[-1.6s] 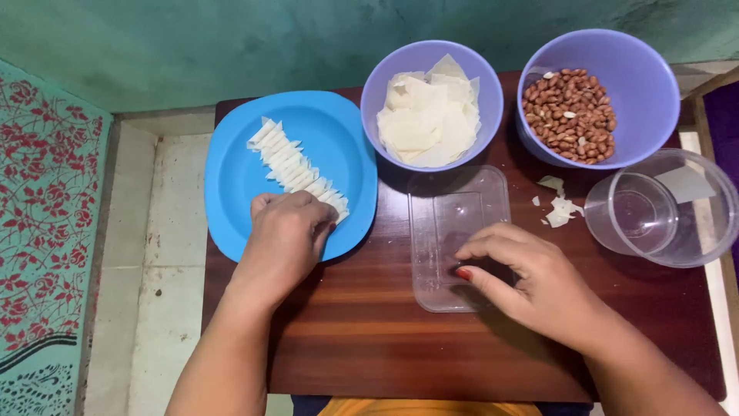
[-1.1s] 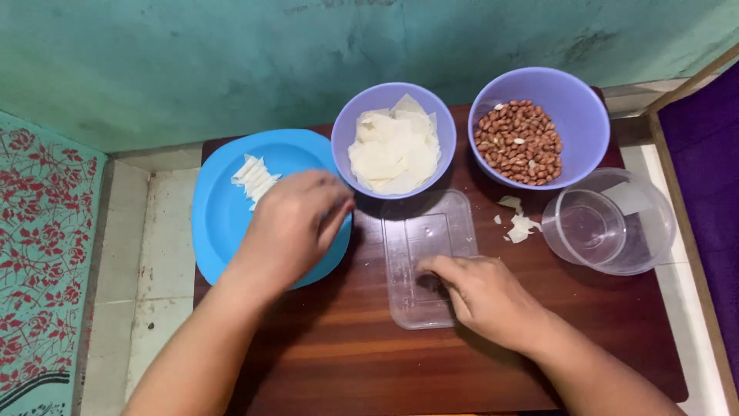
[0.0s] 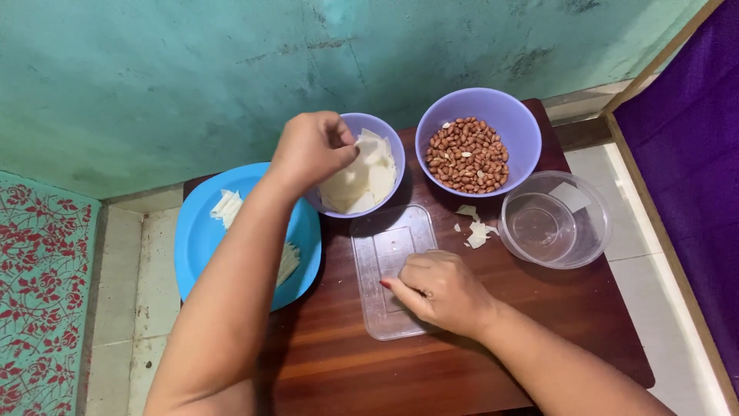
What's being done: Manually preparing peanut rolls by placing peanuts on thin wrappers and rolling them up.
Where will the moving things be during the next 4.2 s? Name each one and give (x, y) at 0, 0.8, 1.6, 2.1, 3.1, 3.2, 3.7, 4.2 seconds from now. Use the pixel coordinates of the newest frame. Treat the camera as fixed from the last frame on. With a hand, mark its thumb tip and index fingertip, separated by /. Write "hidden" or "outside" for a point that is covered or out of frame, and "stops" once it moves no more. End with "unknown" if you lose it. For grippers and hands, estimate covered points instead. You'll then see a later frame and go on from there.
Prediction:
left hand: (350, 155)/(347, 148) (382, 288)/(380, 273) (375, 279)/(383, 287) (362, 270)/(368, 274) (373, 283)/(375, 282) (373, 282)/(375, 282) (373, 284)/(376, 281) (378, 288)/(382, 280)
right hand: (386, 278)/(414, 295) (399, 277)/(390, 262) (412, 259)/(394, 259) (404, 259)/(410, 258) (412, 269)/(399, 271) (401, 273)/(401, 268) (404, 275)/(404, 271) (398, 268)/(404, 265)

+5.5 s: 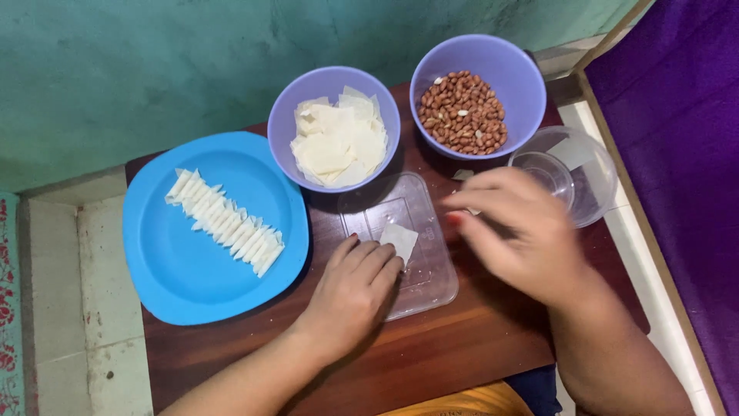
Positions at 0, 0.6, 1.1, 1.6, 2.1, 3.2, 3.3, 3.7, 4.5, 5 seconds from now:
reddish-brown peanut: hidden hidden hidden (451, 93) (470, 102) hidden hidden (384, 260) hidden hidden
left hand: (395, 282)/(399, 256) (399, 279)/(399, 260) (394, 276)/(399, 257) (393, 275)/(398, 256) (400, 273)/(398, 258) (398, 272)/(397, 233) (396, 272)/(395, 236) (384, 270)/(385, 249) (387, 263)/(387, 257) (385, 261)/(387, 260)
right hand: (463, 217)/(451, 203) (539, 92)/(507, 76) (465, 154)/(446, 97) (464, 104)/(443, 97) (490, 102)/(473, 99) (417, 252)/(417, 248) (413, 252)/(416, 253) (402, 264)/(402, 261) stops

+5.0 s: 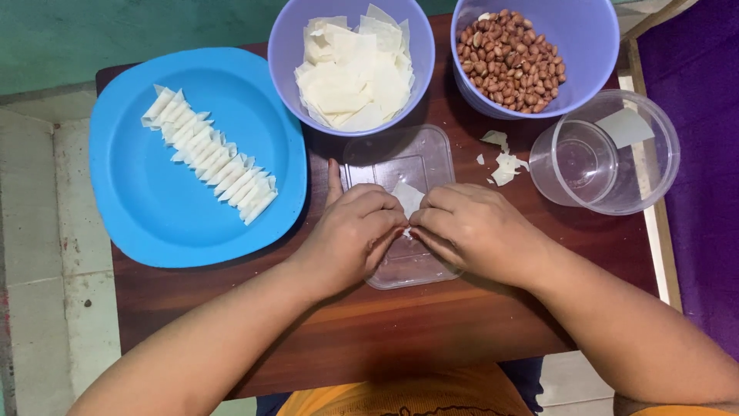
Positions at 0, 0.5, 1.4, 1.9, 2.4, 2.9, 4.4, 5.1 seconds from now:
right hand: (417, 226)/(422, 225) (423, 224)/(425, 224) (420, 226)/(425, 223) (429, 220)/(427, 224) (440, 220)/(427, 221) (438, 218)/(425, 218) (441, 211)/(423, 216) (428, 228)/(426, 222)

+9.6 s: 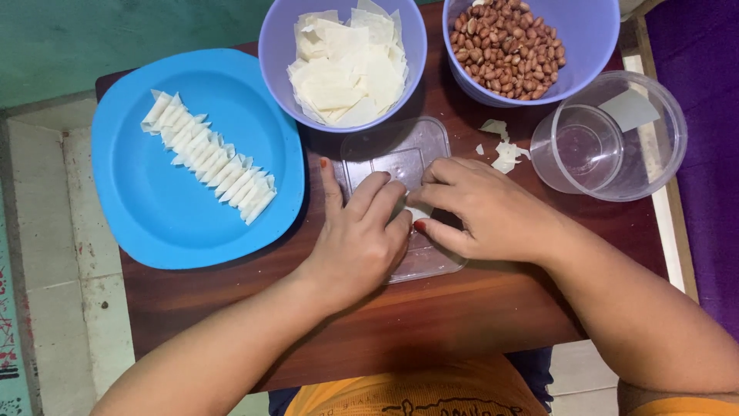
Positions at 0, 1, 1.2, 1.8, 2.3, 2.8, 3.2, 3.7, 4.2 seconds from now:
thin white pastry wrapper: (415, 213) (407, 207) (407, 206) (401, 201) (408, 205) (407, 203) (416, 207) (429, 228) (436, 186)
left hand: (410, 219)/(407, 213) (406, 217)/(403, 213) (405, 216)/(404, 210) (407, 216)/(404, 210) (405, 209)/(404, 204) (408, 211)/(404, 203) (412, 214)/(404, 207) (407, 230)/(407, 230) (410, 198)/(415, 194)
right hand: (422, 224)/(424, 208) (422, 216)/(420, 201) (423, 220)/(424, 208) (420, 218)/(417, 207) (426, 218)/(424, 207) (427, 215)/(425, 207) (447, 208)/(423, 205) (462, 233)/(440, 163) (423, 218)/(405, 159)

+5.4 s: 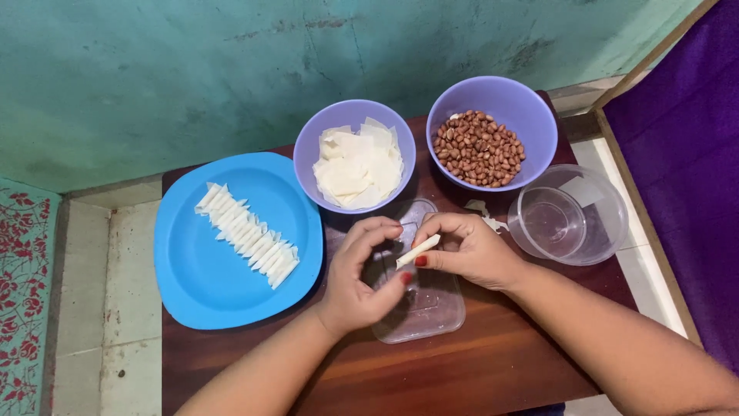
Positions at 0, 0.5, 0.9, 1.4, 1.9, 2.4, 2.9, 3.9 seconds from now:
thin white pastry wrapper: (418, 251) (416, 248) (415, 248) (400, 243) (400, 247) (401, 249) (402, 245) (405, 240)
left hand: (412, 271)/(401, 228) (408, 263)/(410, 251) (408, 263)/(413, 260) (398, 248)/(394, 234) (402, 251)/(396, 246) (401, 253)/(391, 251) (411, 257)/(397, 245) (403, 246)/(402, 241)
right hand: (410, 264)/(410, 249) (402, 261)/(403, 251) (400, 264)/(401, 254) (405, 275)/(399, 234) (406, 261)/(398, 234) (412, 253)/(400, 236) (409, 247)/(399, 240) (409, 244)/(403, 240)

